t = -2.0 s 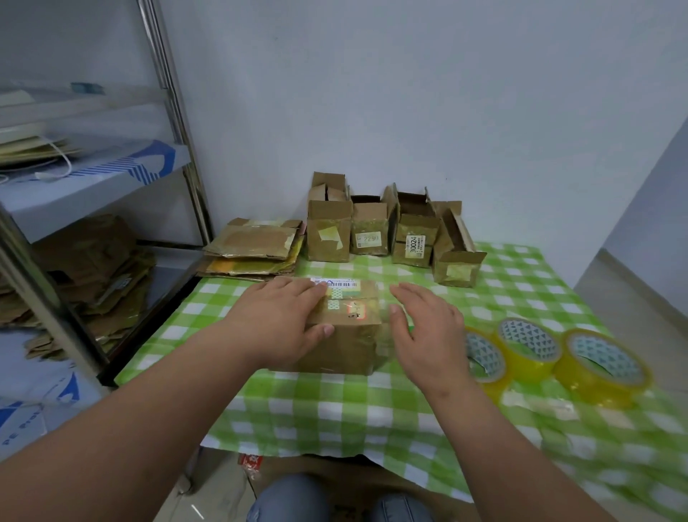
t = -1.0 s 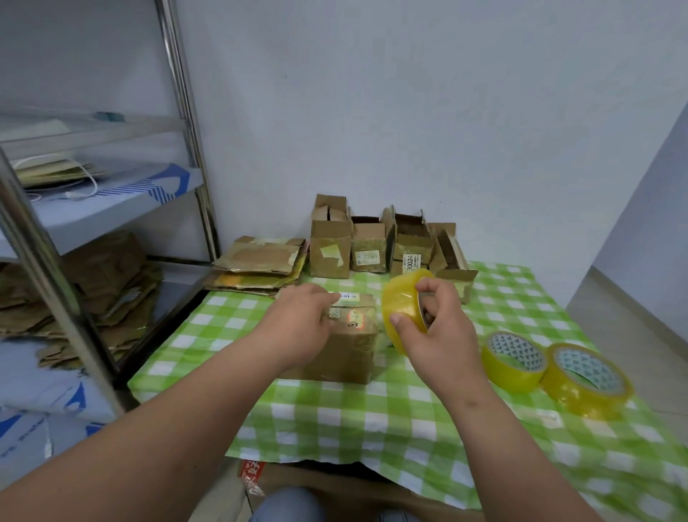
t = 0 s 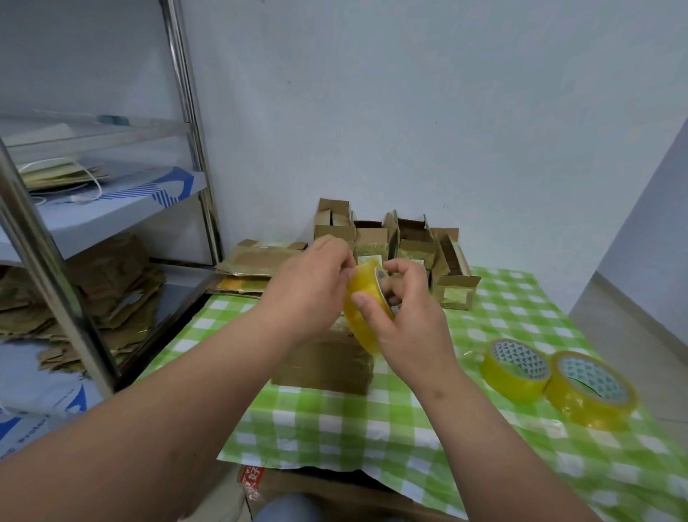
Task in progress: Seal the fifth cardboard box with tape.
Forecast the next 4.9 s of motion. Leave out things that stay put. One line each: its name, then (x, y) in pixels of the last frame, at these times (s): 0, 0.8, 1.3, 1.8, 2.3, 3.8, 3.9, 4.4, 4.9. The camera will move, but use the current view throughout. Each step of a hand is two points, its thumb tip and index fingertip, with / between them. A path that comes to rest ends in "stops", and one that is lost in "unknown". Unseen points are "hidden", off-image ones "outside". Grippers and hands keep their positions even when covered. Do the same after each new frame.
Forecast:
closed cardboard box with white label: (328, 357) (328, 357) (328, 357) (328, 357) (328, 357) (326, 350) (326, 351) (335, 318) (345, 299)
yellowish packing tape roll: (371, 305) (357, 283) (404, 297) (422, 322) (416, 348) (399, 373) (396, 374) (388, 373) (371, 354)
left hand: (350, 262)/(351, 267) (276, 246)/(278, 253) (248, 262)/(251, 270) (243, 308)/(249, 300) (255, 328)/(257, 324) (337, 302)/(330, 286) (353, 320)/(329, 290) (344, 337)/(348, 304) (357, 307)/(364, 299)
right hand: (350, 295)/(380, 266) (364, 265)/(373, 280) (401, 268)/(415, 288) (396, 286)/(421, 307) (390, 309)/(410, 332) (350, 326)/(377, 334) (350, 325)/(374, 331) (382, 345)/(375, 326) (371, 325)/(384, 313)

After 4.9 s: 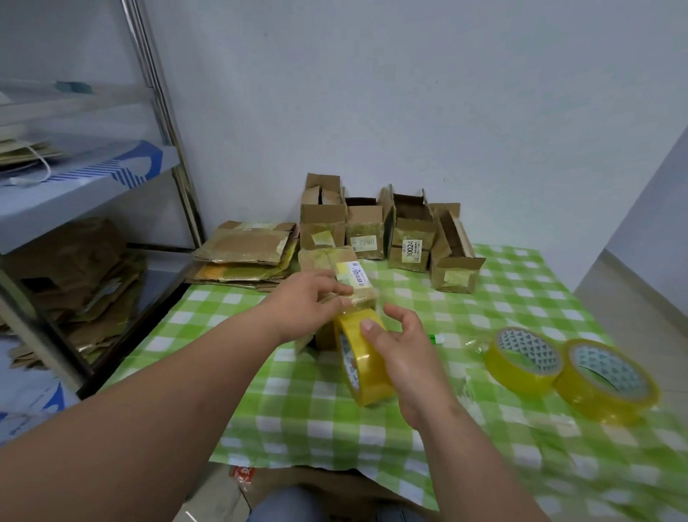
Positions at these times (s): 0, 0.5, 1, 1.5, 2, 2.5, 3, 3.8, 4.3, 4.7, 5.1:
closed cardboard box with white label: (333, 291) (348, 291) (350, 293) (354, 296) (353, 271) stops
yellowish packing tape roll: (363, 356) (360, 359) (361, 378) stops
green utility knife: (433, 339) (433, 339) (433, 339) (433, 339) (433, 339) (409, 338) (388, 306) (353, 310) (356, 309) (360, 309) (369, 310)
left hand: (347, 298)/(355, 288) (345, 297)/(354, 285) (339, 284)/(347, 272) (337, 292)/(333, 317) (344, 317)/(334, 328) (346, 323)/(339, 329) stops
right hand: (363, 319)/(378, 304) (357, 360)/(354, 350) (365, 371)/(354, 364) (365, 379)/(371, 381) (406, 340)/(401, 341) (418, 342)/(410, 334) (386, 309)/(372, 300) (359, 305)/(345, 303) (361, 303)/(351, 303) (364, 302)/(356, 304) (372, 304)/(363, 306)

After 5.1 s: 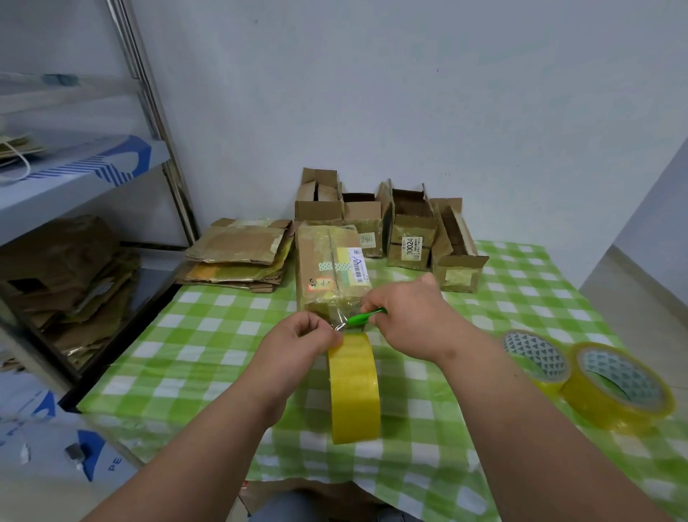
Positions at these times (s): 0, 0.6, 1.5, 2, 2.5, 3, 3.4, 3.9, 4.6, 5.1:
yellowish packing tape roll: (354, 386) (353, 384) (353, 386) (349, 394) (349, 393) (342, 376) (349, 354) (366, 364) (356, 368) (362, 380)
green utility knife: (363, 317) (385, 320) (382, 326) (393, 334) (409, 347) (429, 365) stops
left hand: (338, 331)/(332, 335) (335, 331)/(329, 334) (345, 333)/(338, 331) (343, 344)/(342, 337) (342, 334)/(339, 331) (322, 304)/(321, 317) (311, 295)/(314, 310) (299, 329)/(281, 318) (328, 321)/(332, 313) (340, 332)/(342, 305)
right hand: (369, 308)/(359, 309) (393, 307)/(382, 309) (384, 318)/(371, 315) (402, 326)/(390, 314) (379, 350)/(371, 372) (321, 380)/(340, 383) (318, 367)/(353, 378) (347, 368)/(367, 376) (353, 331)/(354, 318) (345, 329)/(351, 338)

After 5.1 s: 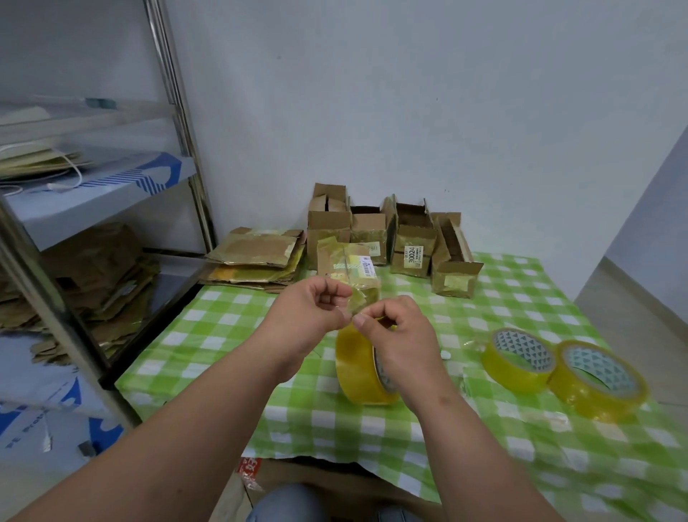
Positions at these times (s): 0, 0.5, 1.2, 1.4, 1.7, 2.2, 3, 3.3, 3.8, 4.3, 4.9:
yellowish packing tape roll: (368, 364) (368, 363) (351, 364) (352, 369) (354, 369) (354, 369) (354, 369) (354, 369) (348, 369) (351, 357) (374, 320)
left hand: (349, 319)/(352, 296) (359, 306)/(364, 308) (291, 345)/(301, 338) (293, 309)/(288, 293) (347, 280)/(340, 254) (349, 298)/(347, 267) (349, 288)/(348, 267) (344, 285)/(348, 265) (284, 326)/(301, 313) (314, 334)/(312, 344) (304, 283)/(305, 288)
right hand: (353, 316)/(359, 322) (358, 317)/(361, 310) (317, 391)/(317, 342) (350, 331)/(350, 326) (362, 286)/(372, 259) (360, 298)/(363, 267) (359, 290)/(361, 268) (367, 288)/(362, 267) (330, 365)/(339, 352) (337, 370)/(354, 374) (386, 307)/(387, 316)

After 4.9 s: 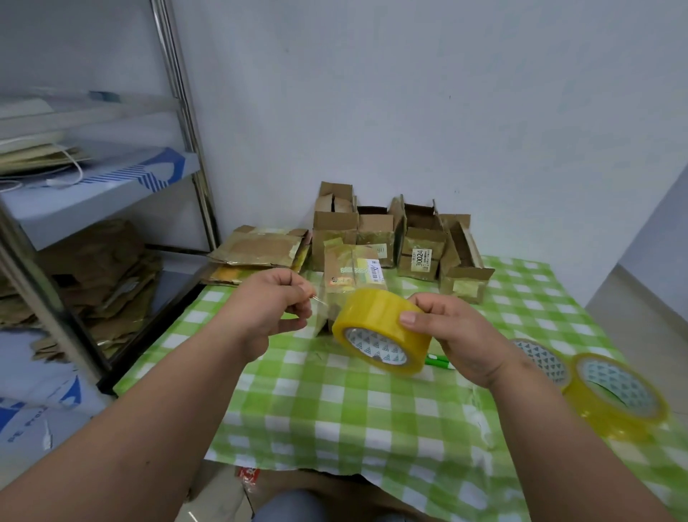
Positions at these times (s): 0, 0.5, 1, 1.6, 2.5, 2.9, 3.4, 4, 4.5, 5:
yellowish packing tape roll: (382, 330) (429, 320) (433, 302) (421, 315) (409, 316) (407, 318) (402, 319) stops
left hand: (309, 289)/(310, 295) (300, 280)/(301, 283) (302, 292)/(307, 295) (315, 307)/(315, 309) (311, 291)/(321, 298) (323, 278)/(316, 299) (328, 291)/(310, 284) (319, 299)/(320, 300) (330, 304)/(324, 280) (336, 295)/(334, 267)
right hand: (397, 320)/(397, 328) (436, 297)/(436, 307) (420, 263)/(424, 279) (407, 276)/(417, 291) (400, 281)/(382, 288) (383, 291)/(379, 289) (369, 293)/(379, 291) (366, 288)/(381, 295) stops

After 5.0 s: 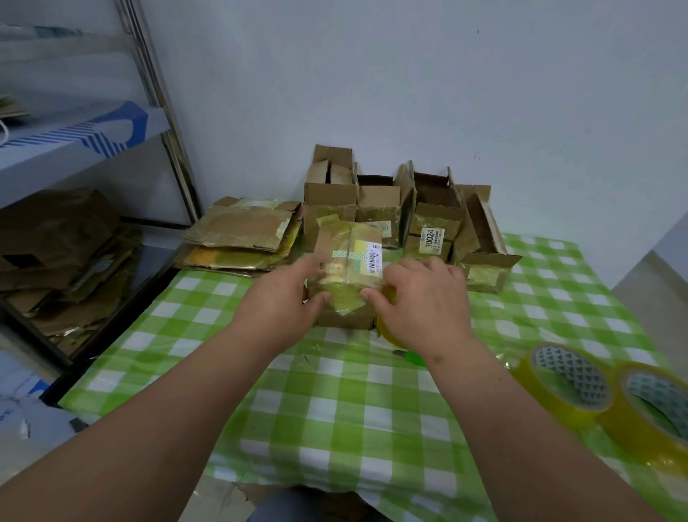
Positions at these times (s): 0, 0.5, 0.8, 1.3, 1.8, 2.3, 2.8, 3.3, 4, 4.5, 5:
closed cardboard box with white label: (347, 274) (348, 274) (350, 274) (361, 272) (360, 288) (354, 285) stops
yellowish packing tape roll: (404, 315) (410, 313) (417, 317) (369, 346) (340, 370) (341, 393) (339, 383) stops
green utility knife: (416, 358) (416, 358) (416, 358) (416, 358) (416, 358) (416, 358) (416, 358) (416, 358) (420, 365) (384, 313) (348, 311)
left hand: (329, 289)/(327, 254) (332, 283)/(332, 253) (324, 278)/(331, 252) (350, 287)/(300, 241) (335, 290)/(324, 256) (328, 283)/(325, 251) (328, 283)/(346, 263) (298, 292)/(298, 293) (327, 327)/(325, 329) (326, 328)/(327, 333) (335, 334)/(329, 329)
right hand: (361, 285)/(385, 291) (380, 294)/(388, 270) (407, 319)/(421, 277) (348, 344)/(376, 294) (349, 372)/(350, 330) (344, 389)/(353, 342) (339, 396)/(354, 332) (345, 409)/(351, 341) (445, 373)/(430, 351) (387, 316)/(376, 299) (364, 302)/(339, 286)

